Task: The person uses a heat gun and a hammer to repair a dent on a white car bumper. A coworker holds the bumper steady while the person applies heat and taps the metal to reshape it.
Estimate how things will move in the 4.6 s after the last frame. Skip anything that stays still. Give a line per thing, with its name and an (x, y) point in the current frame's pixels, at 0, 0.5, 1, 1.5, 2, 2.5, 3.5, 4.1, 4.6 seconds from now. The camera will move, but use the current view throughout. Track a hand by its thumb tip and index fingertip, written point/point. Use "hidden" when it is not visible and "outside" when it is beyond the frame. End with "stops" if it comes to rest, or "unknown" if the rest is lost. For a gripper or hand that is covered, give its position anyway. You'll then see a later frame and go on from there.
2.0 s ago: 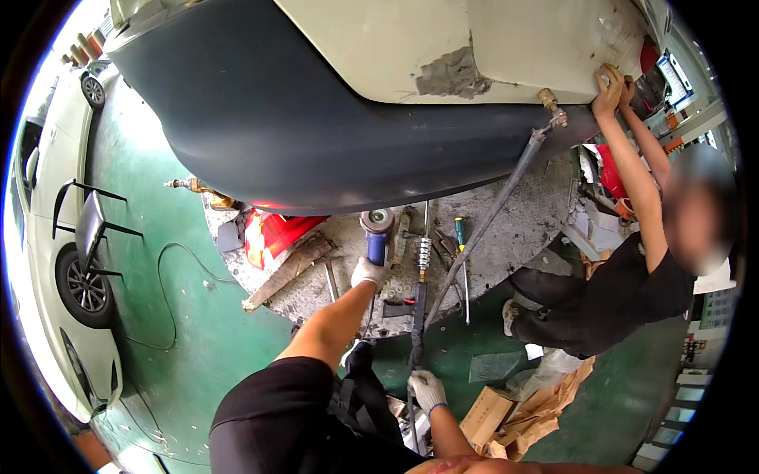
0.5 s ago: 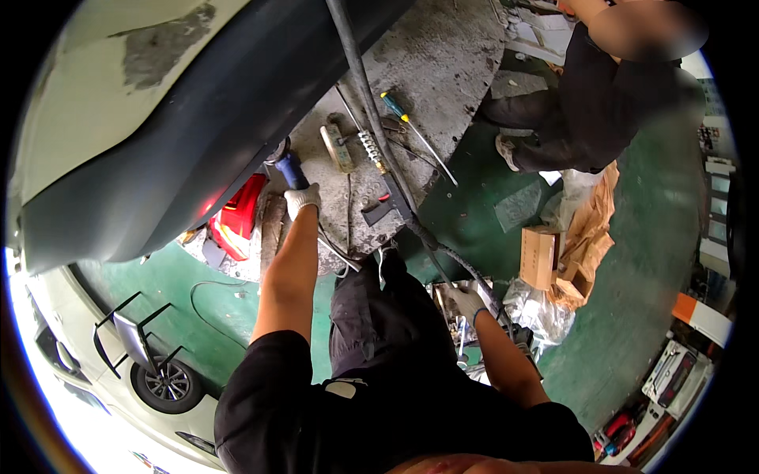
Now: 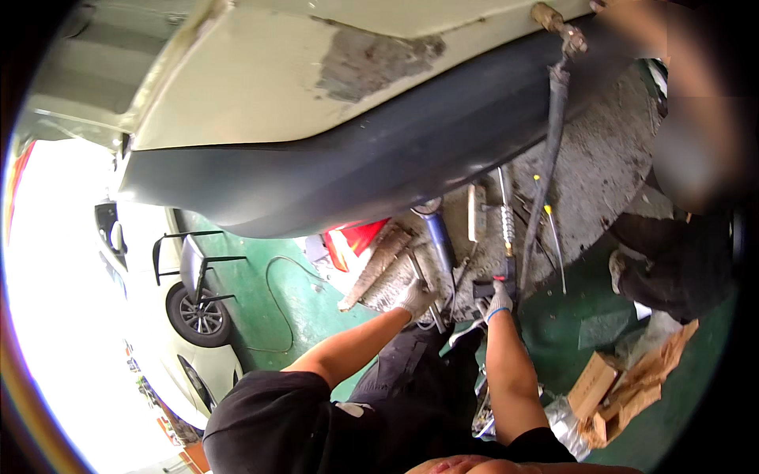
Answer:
slide hammer dent puller gun: (508, 231) (508, 241) (500, 362) (532, 391) (510, 382) (497, 399) (542, 372) (535, 387) (499, 424)
left hand: (441, 293)/(423, 285) (425, 305)/(419, 305) (492, 288)/(493, 306) (534, 243)/(532, 331) (526, 224)/(519, 313) (543, 296)/(534, 341) (578, 286)/(572, 293) (567, 289)/(558, 311) (510, 317)/(492, 357)
right hand: (496, 280)/(491, 288) (504, 289)/(504, 295) (520, 414)/(518, 412) (563, 462)/(561, 440) (530, 466)/(542, 440) (512, 462)/(526, 442) (531, 458)/(541, 435) (523, 461)/(535, 438) (504, 439)/(525, 423)

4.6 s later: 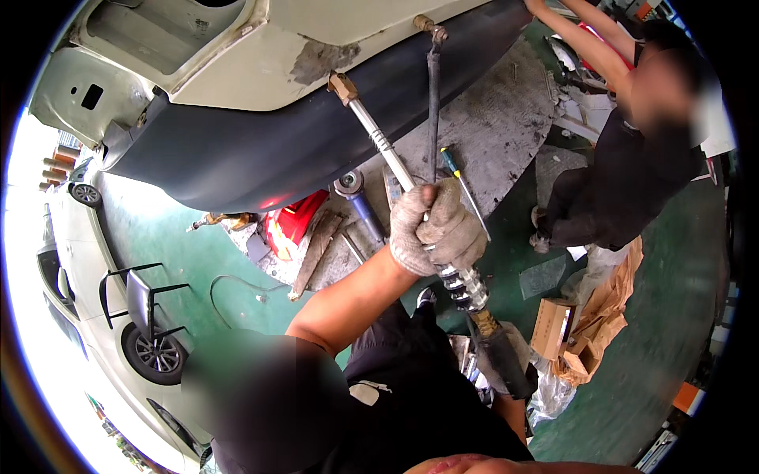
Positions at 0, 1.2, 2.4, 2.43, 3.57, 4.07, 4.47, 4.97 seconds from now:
slide hammer dent puller gun: (441, 246) (453, 210) (463, 217) (463, 217) (466, 221) (458, 213) (446, 234) (467, 221)
left hand: (422, 183)/(423, 225) (441, 140)/(447, 155) (466, 177)/(467, 184) (466, 176)/(467, 184) (474, 187)/(473, 189) (434, 136)/(449, 145) (442, 169)/(445, 212) (475, 181)/(473, 187)
right hand: (473, 352)/(486, 333) (495, 360)/(491, 340) (495, 354)/(491, 334) (496, 355)/(492, 335) (498, 351)/(496, 328) (492, 353)/(491, 332) (475, 341)/(488, 325) (498, 352)/(491, 331)

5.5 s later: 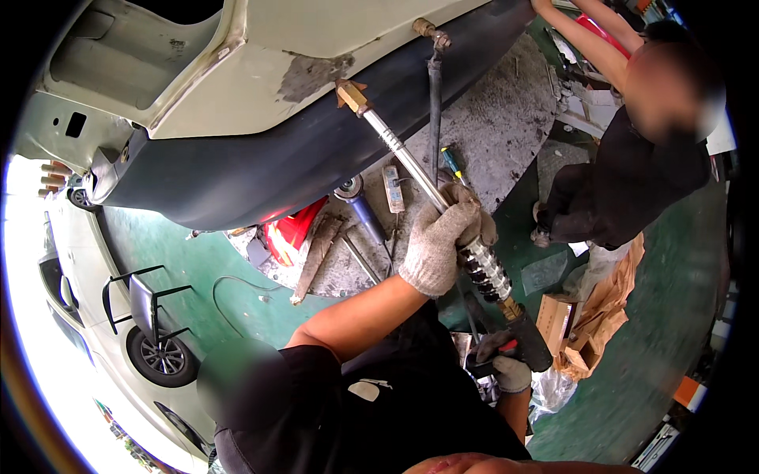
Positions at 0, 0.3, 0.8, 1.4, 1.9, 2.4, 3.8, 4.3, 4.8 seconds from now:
slide hammer dent puller gun: (465, 237) (466, 239) (462, 249) (473, 234) (475, 236) (470, 250) (484, 239) (491, 231) (464, 246)
left hand: (470, 201)/(470, 206) (470, 196)/(470, 207) (461, 197)/(458, 236) (482, 195)/(475, 204) (448, 147)/(453, 172) (463, 191)/(460, 238) (417, 109)/(434, 141) (494, 188)/(489, 200) (458, 197)/(466, 239)
right hand: (498, 363)/(489, 348) (497, 367)/(494, 345) (486, 361)/(494, 343) (499, 363)/(500, 340) (500, 364)/(505, 344) (514, 349)/(528, 339) (507, 362)/(516, 342) (519, 361)/(521, 341) (491, 362)/(495, 347)

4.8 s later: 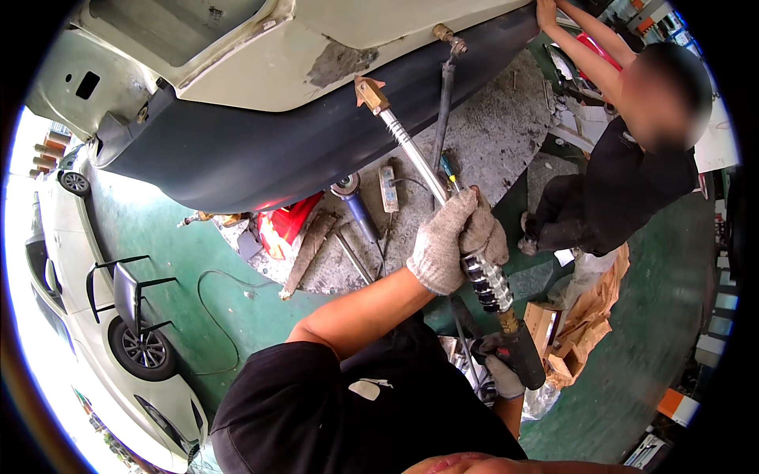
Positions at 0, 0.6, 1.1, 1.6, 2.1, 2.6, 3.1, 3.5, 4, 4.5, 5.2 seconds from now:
slide hammer dent puller gun: (465, 239) (459, 239) (448, 256) (465, 239) (453, 239) (452, 242) (460, 257) (455, 240) (447, 257) (437, 244) (419, 277)
left hand: (467, 187)/(472, 228) (452, 183)/(458, 226) (446, 198)/(436, 240) (475, 217)/(473, 223) (453, 207)/(454, 215) (407, 148)/(417, 176) (423, 170)/(440, 189) (456, 201)/(457, 216) (472, 263)/(470, 260) (308, 138)/(313, 51) (304, 138)/(338, 54)
right hand: (484, 357)/(488, 343) (482, 357)/(485, 344) (475, 350)/(486, 343) (492, 368)/(493, 344) (480, 368)/(480, 352) (475, 370)/(478, 356) (473, 365)/(475, 350) (486, 355)/(487, 336) (487, 357)/(475, 344) (470, 345)/(461, 330) (459, 355)/(450, 347)

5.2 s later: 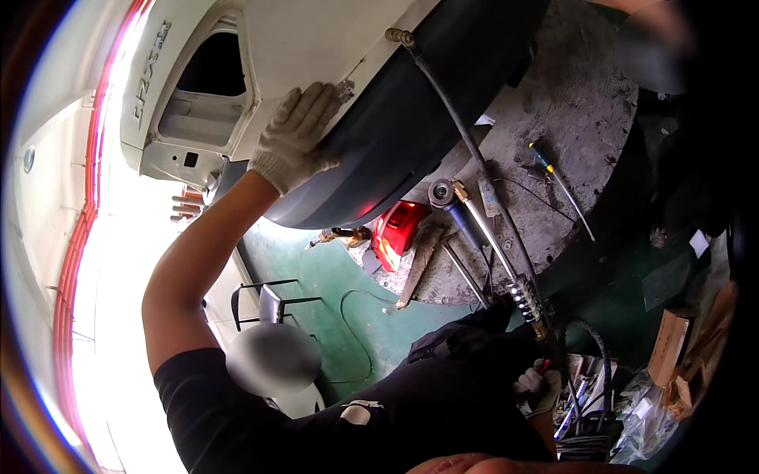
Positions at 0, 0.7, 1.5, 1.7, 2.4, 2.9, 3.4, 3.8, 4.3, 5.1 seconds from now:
slide hammer dent puller gun: (512, 282) (483, 217) (474, 222) (457, 238) (531, 196) (553, 186) (578, 182) (578, 178) (568, 191) (551, 191)
left hand: (339, 165)/(331, 97) (368, 119)/(378, 114) (399, 137)/(416, 150) (370, 152)/(399, 193) (447, 115)/(467, 135) (444, 108)/(465, 139) (445, 104)/(462, 124) (464, 107)/(473, 138) (408, 122)/(443, 172) (489, 131)/(494, 140)
right hand: (550, 373)/(541, 363) (535, 381)/(546, 350) (524, 381)/(529, 365) (541, 356)/(546, 347) (585, 360)/(595, 332) (584, 380)/(604, 348) (591, 387)/(612, 354) (596, 382)/(614, 346) (623, 351)/(635, 337) (594, 363)/(597, 337)

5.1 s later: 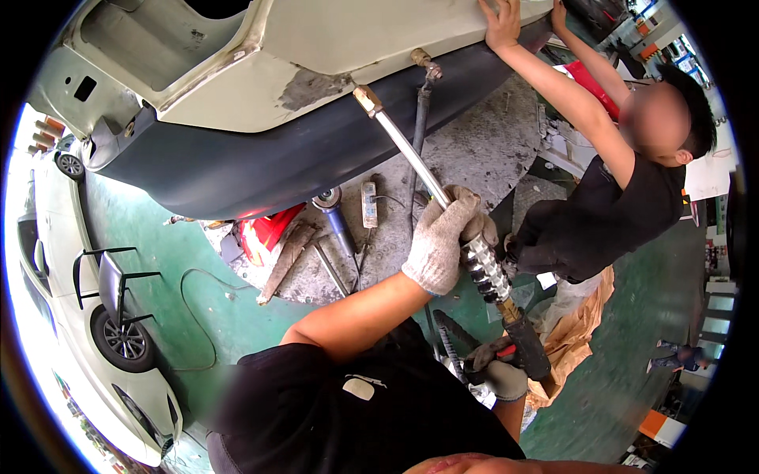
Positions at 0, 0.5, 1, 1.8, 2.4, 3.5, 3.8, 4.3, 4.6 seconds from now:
slide hammer dent puller gun: (466, 237) (469, 234) (470, 247) (422, 314) (391, 242) (402, 224) stops
ground clamp with thick black cable: (422, 111) (422, 111) (422, 111) (422, 111) (422, 111) (424, 121) (433, 113) (419, 116) (465, 171)
left hand: (473, 197)/(472, 205) (442, 144)/(449, 168) (474, 191)/(469, 226) (435, 298)/(437, 304) (381, 216)/(385, 214) (209, 95)/(193, 59) (215, 98)/(199, 57) (217, 102)/(198, 61) (241, 83)/(227, 53)
right hand: (492, 368)/(489, 350) (492, 371)/(496, 354) (494, 359)/(506, 343) (443, 390)/(438, 388) (392, 282)/(389, 286) (411, 86)/(424, 66) (417, 74)/(425, 61) (414, 66)/(421, 66) (480, 121)/(475, 128)

